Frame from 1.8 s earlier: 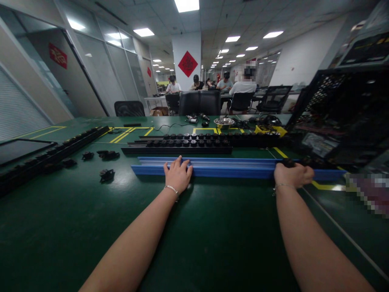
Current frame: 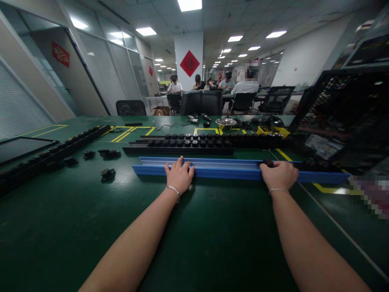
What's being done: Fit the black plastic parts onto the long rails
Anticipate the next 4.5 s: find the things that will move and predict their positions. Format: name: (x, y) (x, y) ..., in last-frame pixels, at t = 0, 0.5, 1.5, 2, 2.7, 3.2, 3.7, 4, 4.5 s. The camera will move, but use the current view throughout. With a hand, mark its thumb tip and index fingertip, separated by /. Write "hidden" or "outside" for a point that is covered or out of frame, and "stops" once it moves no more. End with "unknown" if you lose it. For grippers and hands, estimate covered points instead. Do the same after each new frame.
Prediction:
black plastic socket module: (269, 164) (265, 163) (253, 163) (248, 163) (241, 163) (237, 163) (231, 163) (227, 163) (222, 164)
right hand: (264, 166)/(270, 166) (259, 166)/(267, 167) (249, 165)/(255, 167) (245, 165)/(251, 166) (239, 164)/(244, 166) (237, 164)/(240, 166) (240, 167)/(236, 166) (238, 168)/(232, 164) (234, 168)/(227, 163)

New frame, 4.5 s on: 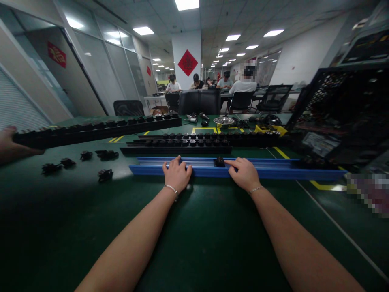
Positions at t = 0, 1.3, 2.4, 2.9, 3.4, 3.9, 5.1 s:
black plastic socket module: (219, 162) (207, 164) (199, 164) (194, 164) (188, 163) (184, 162) (165, 160)
left hand: (190, 166)/(187, 168) (199, 178)/(205, 167) (200, 180)/(206, 166) (197, 177)/(201, 165) (191, 175)/(194, 164) (189, 173)/(191, 161) (169, 171)/(172, 160)
right hand: (232, 166)/(225, 162) (217, 173)/(211, 166) (214, 174)/(213, 171) (214, 173)/(221, 171) (217, 172)/(223, 171) stops

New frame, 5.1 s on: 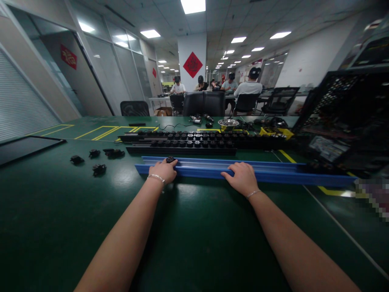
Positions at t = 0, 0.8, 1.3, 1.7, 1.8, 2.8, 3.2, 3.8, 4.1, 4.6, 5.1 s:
black plastic socket module: (170, 161) (162, 161) (155, 160) (149, 159) (148, 159) (142, 160) (135, 159) (103, 167) (105, 167) (110, 167) (110, 167)
left hand: (174, 171)/(177, 160) (166, 170)/(168, 159) unknown
right hand: (222, 172)/(228, 173) (223, 172)/(229, 173) (223, 172)/(228, 173) (223, 172)/(229, 173) (223, 172)/(229, 173) (223, 172)/(228, 173) (223, 173)/(229, 173) (224, 172)/(228, 173) (233, 165)/(235, 167) (296, 170)/(325, 167) (296, 170)/(309, 167)

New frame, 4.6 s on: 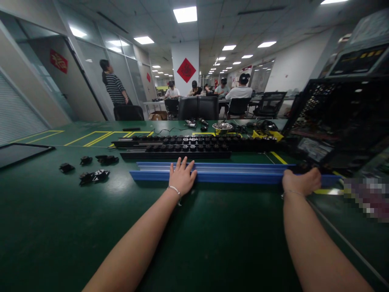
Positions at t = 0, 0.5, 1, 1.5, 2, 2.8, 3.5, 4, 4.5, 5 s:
black plastic socket module: (297, 170) (297, 169) (293, 168) (289, 167) (279, 166) (264, 166) (254, 166) (247, 166) (241, 166) (238, 166)
right hand: (287, 171)/(313, 167) (287, 170)/(299, 167) (286, 170)/(295, 167) (282, 168)/(290, 168) (273, 167)/(280, 167) (257, 166)/(265, 168) (247, 165)/(256, 170) (240, 165)/(249, 170) (235, 166)/(244, 169) (233, 167)/(242, 170)

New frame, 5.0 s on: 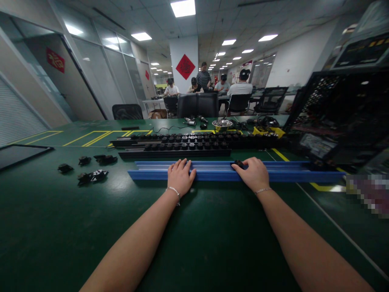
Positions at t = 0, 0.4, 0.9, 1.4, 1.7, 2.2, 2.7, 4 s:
black plastic socket module: (238, 165) (235, 165) (230, 165) (226, 166) (223, 166) (217, 166) (211, 166) (204, 165)
left hand: (194, 170)/(191, 162) (194, 169)/(191, 162) (194, 169)/(192, 162) (194, 170)/(191, 162) (194, 170)/(191, 162) (194, 170)/(191, 162) (194, 170)/(192, 163) (199, 184)/(209, 167)
right hand: (233, 165)/(242, 168) (231, 166)/(239, 168) (228, 167)/(233, 168) (231, 170)/(230, 167) (229, 171)/(226, 167) (224, 173)/(220, 166) (218, 177)/(215, 165) (214, 180)/(210, 164)

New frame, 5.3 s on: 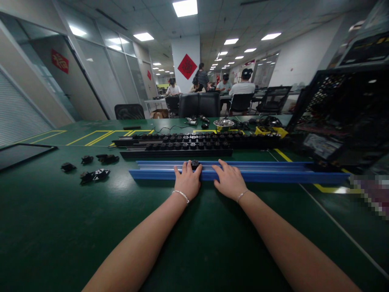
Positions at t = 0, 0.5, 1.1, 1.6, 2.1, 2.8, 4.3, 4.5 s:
black plastic socket module: (194, 165) (187, 165) (183, 164) (178, 165) (171, 164) (163, 165) (160, 165) (159, 164)
left hand: (198, 179)/(201, 165) (194, 179)/(193, 164) (190, 179)/(187, 163) (186, 176)/(183, 163) (180, 175)/(177, 163) (175, 177)/(169, 163) (168, 172)/(168, 164) (166, 171)/(166, 164)

